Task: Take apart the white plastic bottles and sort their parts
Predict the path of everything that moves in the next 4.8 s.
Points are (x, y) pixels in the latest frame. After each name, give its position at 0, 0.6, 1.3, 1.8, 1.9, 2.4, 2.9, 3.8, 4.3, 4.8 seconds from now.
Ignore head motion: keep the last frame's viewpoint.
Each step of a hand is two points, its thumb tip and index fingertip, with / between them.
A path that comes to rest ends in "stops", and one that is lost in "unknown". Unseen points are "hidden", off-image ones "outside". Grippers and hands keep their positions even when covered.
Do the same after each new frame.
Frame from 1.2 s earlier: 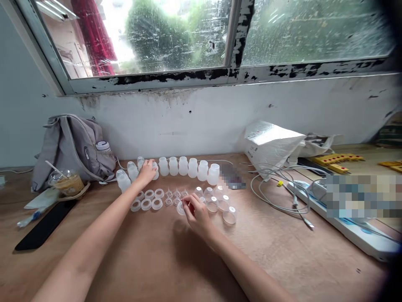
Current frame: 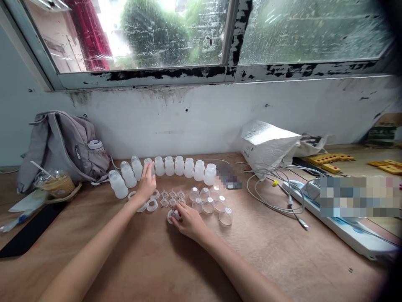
white screw ring: (171, 217) (166, 215) (165, 218) (162, 218) (162, 218) (157, 221) (149, 220) (127, 218) stops
white screw ring: (135, 163) (135, 163) (135, 163) (135, 163) (135, 163) (135, 163) (135, 163) (135, 163) (135, 163) (141, 170)
clear silicone nipple: (174, 215) (169, 214) (169, 216) (167, 217) (167, 217) (165, 217) (161, 216) (162, 212) stops
left hand: (153, 177)/(155, 164) (165, 222)/(169, 207) (164, 224)/(169, 212) (162, 225)/(166, 213) (162, 224)/(165, 214) (161, 226)/(157, 222) (149, 223)/(141, 225) (128, 219)/(126, 217) (137, 194)/(138, 193) (139, 162)/(136, 158)
right hand: (173, 217)/(174, 214) (173, 218)/(170, 215) (177, 221)/(168, 216) (174, 222)/(165, 215) (174, 223)/(165, 215) (170, 219)/(166, 214) (163, 221)/(161, 214) (166, 213)/(166, 213) (169, 214)/(166, 210) (181, 214)/(176, 213)

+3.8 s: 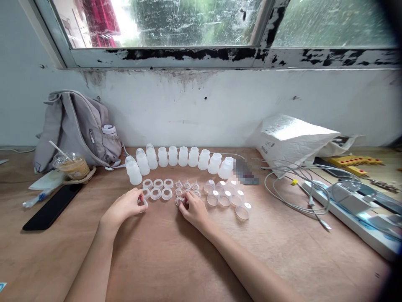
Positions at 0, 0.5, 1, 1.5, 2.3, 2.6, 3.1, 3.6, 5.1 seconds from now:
white plastic bottle: (152, 159) (152, 159) (152, 161) (178, 178) (189, 209) (194, 215) (195, 230) (189, 235) (189, 215)
white screw ring: (150, 151) (150, 151) (159, 158) (170, 168) (194, 201) (202, 207) (204, 208) (201, 211) (194, 204)
clear silicone nipple: hidden hidden hidden (166, 164) (196, 197) (205, 201) (207, 200) (204, 203) (196, 200)
clear plastic bottle cap: (150, 147) (150, 147) (150, 148) (165, 164) (196, 197) (206, 201) (207, 199) (223, 187) (230, 211)
left hand: (144, 205)/(142, 203) (154, 182)/(155, 181) (154, 150)/(151, 146) (172, 168)/(169, 157) (197, 214)/(192, 195) (204, 222)/(200, 205) (207, 218)/(208, 211) (195, 213)/(207, 215) (197, 221)/(194, 209)
right hand: (182, 202)/(181, 202) (185, 204)/(182, 200) (198, 204)/(193, 203) (200, 204)/(194, 203) (203, 202)/(198, 201) (207, 202)/(202, 198) (211, 194)/(205, 196) (231, 182)/(220, 180) (184, 199)/(194, 203)

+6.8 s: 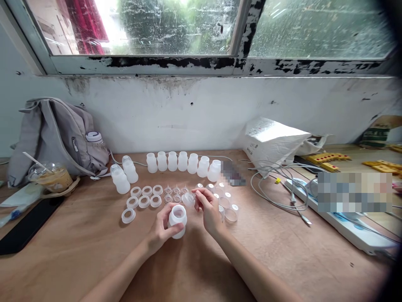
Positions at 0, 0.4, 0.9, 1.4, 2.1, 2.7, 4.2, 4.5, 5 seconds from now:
white plastic bottle: (178, 223) (175, 222) (149, 169) (143, 167) stops
white screw ring: (188, 199) (188, 203) (186, 207) (182, 213) (178, 222) (175, 210) (155, 193) (154, 182) (158, 180)
clear silicone nipple: (192, 196) (191, 199) (187, 203) (184, 208) (181, 217) (179, 208) stops
left hand: (184, 224)/(183, 213) (180, 222)/(181, 209) (152, 164)/(150, 158) (146, 162)/(145, 158) (148, 159)/(144, 149) (163, 204)/(168, 197) (158, 196)/(155, 193) (158, 185)/(154, 176) (161, 182)/(158, 175)
right hand: (197, 191)/(193, 194) (194, 195)/(190, 197) (190, 198)/(187, 202) (185, 204)/(182, 209) (180, 213)/(178, 218) (178, 210)/(179, 208) stops

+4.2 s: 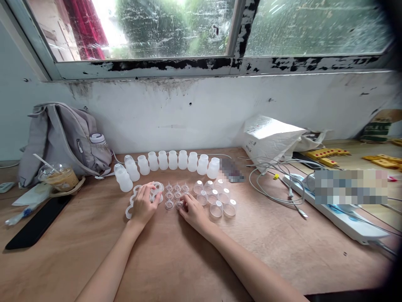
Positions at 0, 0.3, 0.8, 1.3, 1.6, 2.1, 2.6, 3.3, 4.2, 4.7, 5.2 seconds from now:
white plastic bottle: (133, 170) (133, 170) (133, 170) (133, 170) (133, 170) (135, 173) (155, 178) (163, 211) (178, 218) (175, 241) (168, 220)
white screw ring: (156, 190) (155, 180) (159, 178) stops
white screw ring: (129, 162) (129, 162) (129, 162) (129, 162) (130, 162) (130, 163) (140, 164) (165, 202) (186, 207) (189, 220) (175, 202)
clear silicone nipple: hidden hidden hidden hidden hidden hidden (134, 161) (165, 195) (191, 200) (194, 209) (176, 193)
clear plastic bottle cap: (128, 158) (128, 158) (128, 158) (128, 158) (128, 158) (128, 159) (133, 161) (164, 195) (190, 199) (197, 190) (197, 185)
left hand: (159, 193)/(156, 190) (159, 183)/(156, 174) (162, 180)/(159, 174) (162, 180)/(161, 179) (147, 164)/(146, 156) (134, 161)/(129, 157) (141, 163)/(135, 153) (166, 202)/(167, 192) (193, 227)/(191, 208) (185, 239)/(197, 233) (180, 210)/(185, 206)
right hand: (181, 207)/(180, 203) (180, 206)/(179, 202) (181, 206)/(179, 202) (181, 206)/(179, 203) (181, 205)/(179, 202) (182, 206)/(179, 202) (182, 202)/(181, 193) (174, 218)/(172, 208) (185, 198)/(183, 197) (205, 182)/(195, 183) (200, 182)/(201, 176)

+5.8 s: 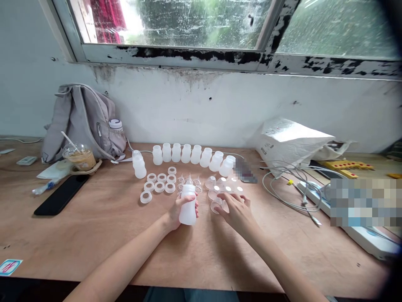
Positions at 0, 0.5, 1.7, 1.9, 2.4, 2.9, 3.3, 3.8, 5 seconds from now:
white plastic bottle: (188, 208) (189, 199) (194, 202) (195, 214) (191, 205) (191, 205) (191, 204) (192, 203) (193, 193)
white screw ring: (189, 190) (192, 192) (202, 192) (204, 193) (198, 187) (199, 189) (199, 187) (202, 186) (202, 185)
clear silicone nipple: (190, 180) (195, 187) (206, 187) (207, 186) (203, 179) (203, 182) (204, 182) stops
left hand: (194, 196)/(198, 195) (198, 205)/(193, 195) (201, 213)/(197, 205) (197, 213)/(205, 216) (189, 204)/(201, 208) (192, 206)/(203, 206) (190, 198)/(203, 204) (191, 196)/(202, 206) (194, 189)/(191, 178)
right hand: (217, 203)/(217, 199) (193, 192)/(193, 182) (195, 185)/(200, 187) (198, 188)/(198, 189) (207, 177)/(204, 180) (207, 177)/(205, 181) (208, 176)/(202, 176) (209, 176)/(207, 178) (209, 176)/(207, 176)

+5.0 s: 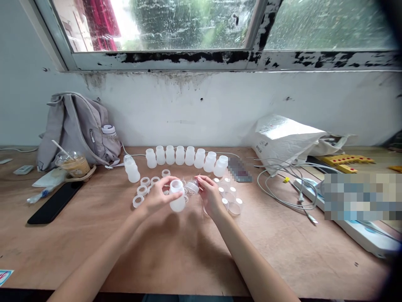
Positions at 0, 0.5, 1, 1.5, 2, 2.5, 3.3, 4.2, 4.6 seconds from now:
white plastic bottle: (177, 197) (142, 160) stops
white screw ring: (192, 188) (190, 189) (188, 190) (188, 190) (187, 191) (176, 192) (173, 201) (173, 207) (168, 203)
clear silicone nipple: (196, 184) (194, 184) (193, 186) (192, 187) (191, 187) (182, 191) (178, 200) (179, 206) (189, 195)
left hand: (182, 192)/(180, 181) (148, 153)/(144, 148) (143, 160)/(143, 154) (144, 160)/(143, 154) (148, 155)/(145, 147) (178, 199)/(176, 187) (172, 206)/(175, 196) (172, 213)/(176, 202) (170, 208)/(173, 201)
right hand: (198, 178)/(197, 179) (196, 180)/(194, 181) (194, 181)/(192, 182) (193, 181)/(191, 183) (193, 181)/(191, 183) (184, 186)/(185, 190) (179, 204)/(178, 202) (182, 210)/(178, 207) (189, 200)/(185, 194)

